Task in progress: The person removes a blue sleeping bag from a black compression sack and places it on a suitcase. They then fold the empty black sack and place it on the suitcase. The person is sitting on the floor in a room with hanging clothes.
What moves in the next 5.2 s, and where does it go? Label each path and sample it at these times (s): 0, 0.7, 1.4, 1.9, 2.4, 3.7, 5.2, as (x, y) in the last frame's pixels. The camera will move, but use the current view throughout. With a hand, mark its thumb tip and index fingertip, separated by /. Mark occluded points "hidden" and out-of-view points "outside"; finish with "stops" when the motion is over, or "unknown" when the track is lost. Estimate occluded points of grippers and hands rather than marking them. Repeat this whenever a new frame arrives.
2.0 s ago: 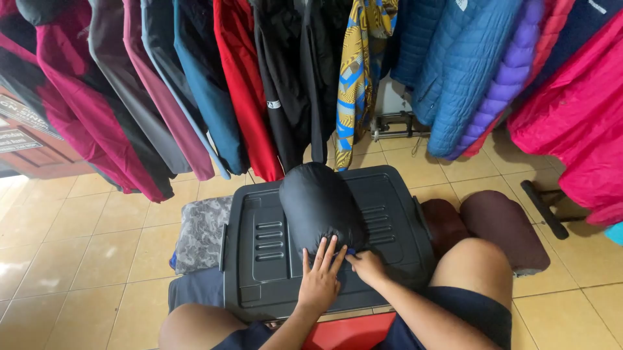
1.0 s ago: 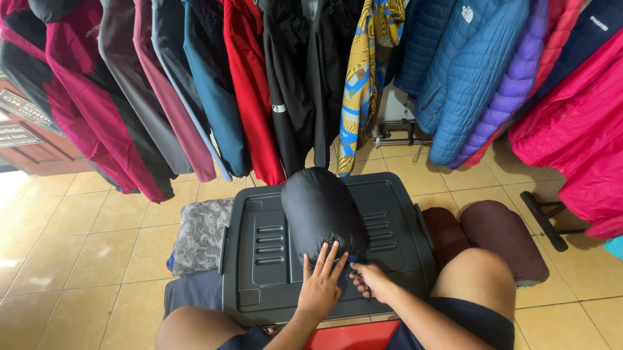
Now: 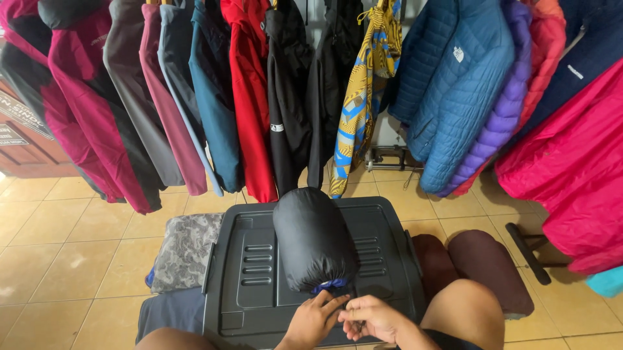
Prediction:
left hand: (340, 312)/(347, 296) (339, 307)/(331, 308) (346, 304)/(338, 307) (343, 298)/(340, 300) (341, 304)/(340, 303) (338, 305)/(337, 303) unknown
right hand: (341, 314)/(342, 322) (348, 299)/(343, 297) (351, 284)/(355, 292) (363, 274)/(360, 280) (338, 299)/(340, 303) (343, 307)/(348, 314) (357, 305)/(358, 294)

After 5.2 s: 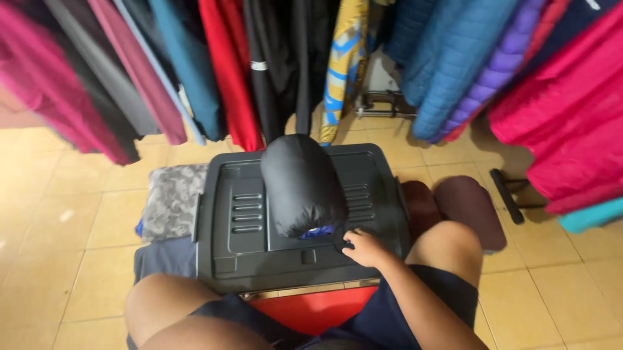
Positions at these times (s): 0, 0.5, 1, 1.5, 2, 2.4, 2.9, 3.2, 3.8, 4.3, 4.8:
black compression sack: (303, 185) (295, 186) (292, 185) (292, 183) (293, 184) (294, 181) (295, 185) (296, 185) (299, 182) (312, 180) (278, 206)
blue sleeping bag: (317, 232) (317, 232) (317, 232) (317, 232) (317, 232) (317, 232) (317, 232) (317, 232) (322, 231) (327, 231) (329, 238)
right hand: (344, 250)/(346, 240) (340, 250)/(340, 241) (337, 252)/(339, 242) (334, 244)/(336, 236) (327, 230)/(330, 196) (320, 231)/(314, 198) (338, 229)/(330, 195) (349, 222)/(339, 205) (346, 213)/(332, 199) (360, 213)/(351, 200) (336, 210)/(330, 205)

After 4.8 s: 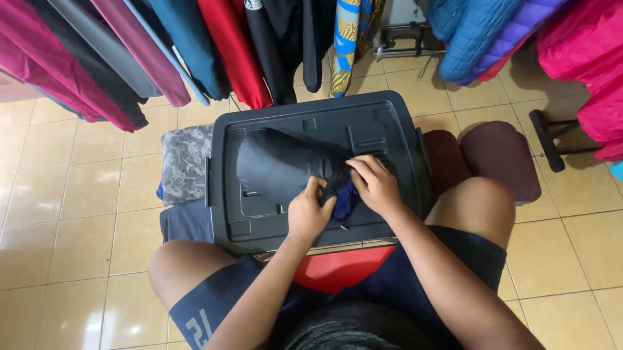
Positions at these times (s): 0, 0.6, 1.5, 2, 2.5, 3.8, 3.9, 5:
black compression sack: (290, 166) (284, 158) (303, 162) (305, 179) (308, 190) (316, 203) (317, 204) (312, 193)
blue sleeping bag: (344, 201) (333, 199) (345, 198) (362, 178) (367, 169) (384, 189) (384, 190) (372, 177)
left hand: (333, 200)/(325, 188) (319, 184)/(314, 165) (314, 217)/(316, 209) (267, 185)/(252, 170) (252, 184)/(254, 187) (287, 230)/(269, 217) (293, 231)/(277, 216) (278, 198)/(269, 213)
right hand: (353, 169)/(346, 164) (347, 179)/(343, 166) (339, 221)/(347, 210) (355, 195)/(362, 180) (357, 189)/(367, 169) (374, 212)/(401, 185) (372, 220)/(400, 187) (374, 166)/(385, 169)

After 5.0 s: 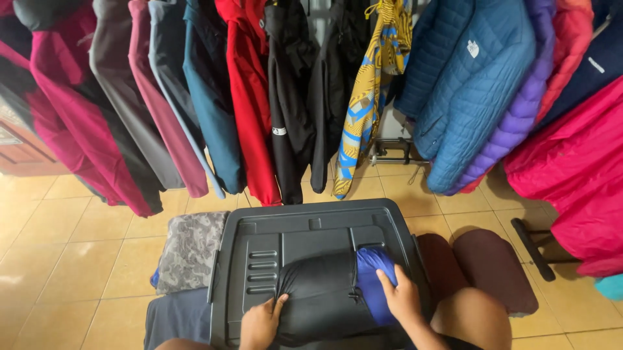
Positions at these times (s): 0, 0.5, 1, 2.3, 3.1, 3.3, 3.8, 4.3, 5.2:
black compression sack: (319, 296) (308, 313) (308, 324) (296, 278) (298, 291) (298, 283) (277, 286) (265, 288) (270, 284)
blue sleeping bag: (378, 284) (383, 298) (381, 315) (356, 277) (355, 280) (353, 274) (348, 283) (336, 288) (332, 260)
left hand: (285, 299)/(274, 314) (274, 300)/(258, 316) (277, 310)/(265, 304) (290, 307)/(282, 291) (300, 322)/(274, 292) (284, 304)/(274, 294) (252, 299)/(255, 294) (265, 302)/(258, 291) (255, 303)/(256, 290)
right hand: (380, 273)/(389, 276) (392, 266)/(399, 282) outside/(392, 288) (360, 300)/(389, 250) (371, 309)/(402, 264) (376, 288)/(396, 261) (393, 272)/(398, 264) outside/(362, 286) (376, 277)/(369, 246)

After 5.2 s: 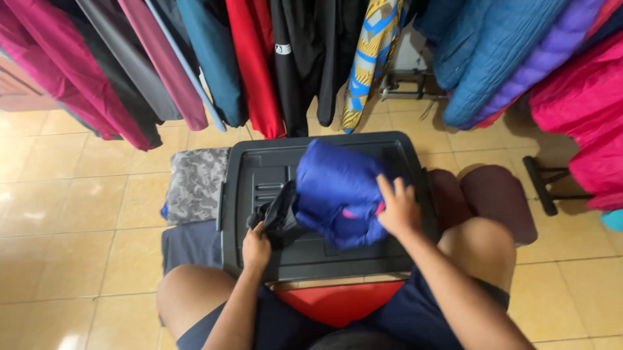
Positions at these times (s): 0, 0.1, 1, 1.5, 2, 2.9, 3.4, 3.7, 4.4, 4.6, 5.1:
black compression sack: (277, 216) (280, 212) (299, 213) (304, 212) (330, 245) (318, 217) (315, 242) (318, 242) (340, 262) (323, 252) (319, 202)
blue sleeping bag: (341, 192) (351, 179) (389, 146) (393, 149) stops
left hand: (263, 234)/(264, 222) (263, 234)/(265, 223) (274, 235)/(273, 228) (282, 235)/(281, 230) (320, 241)/(324, 234) (258, 239)/(263, 222) (261, 237)/(255, 220) (267, 239)/(265, 221) (328, 262)/(337, 243) (279, 235)/(285, 218) (248, 234)/(259, 209)
right hand: (384, 209)/(379, 178) (389, 197)/(389, 166) (392, 178)/(411, 139) (394, 205)/(400, 186) (351, 237)/(352, 240) (386, 225)/(384, 203) (356, 243)/(361, 230) (353, 250)/(356, 235) (362, 251)/(340, 233) (359, 240)/(355, 229) (377, 224)/(375, 210)

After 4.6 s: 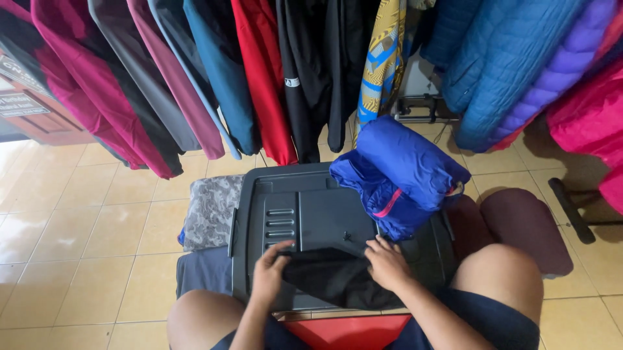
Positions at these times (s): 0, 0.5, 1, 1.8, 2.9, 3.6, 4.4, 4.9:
black compression sack: (333, 278) (327, 227) (335, 252) (303, 247) (301, 251) (292, 252) (273, 247) (287, 237)
left hand: (287, 260)/(293, 243) (257, 259)/(268, 233) (280, 256)/(284, 242) (327, 272)/(328, 244) (349, 270)/(345, 266) (340, 258)/(334, 257) (288, 247)/(297, 229) (244, 247)/(244, 235)
right hand: (371, 267)/(366, 255) (387, 250)/(384, 235) (378, 276)/(378, 263) (351, 265)/(356, 270) (354, 260)/(361, 269) (392, 227)/(400, 240) (433, 211)/(438, 222) (424, 217)/(424, 227)

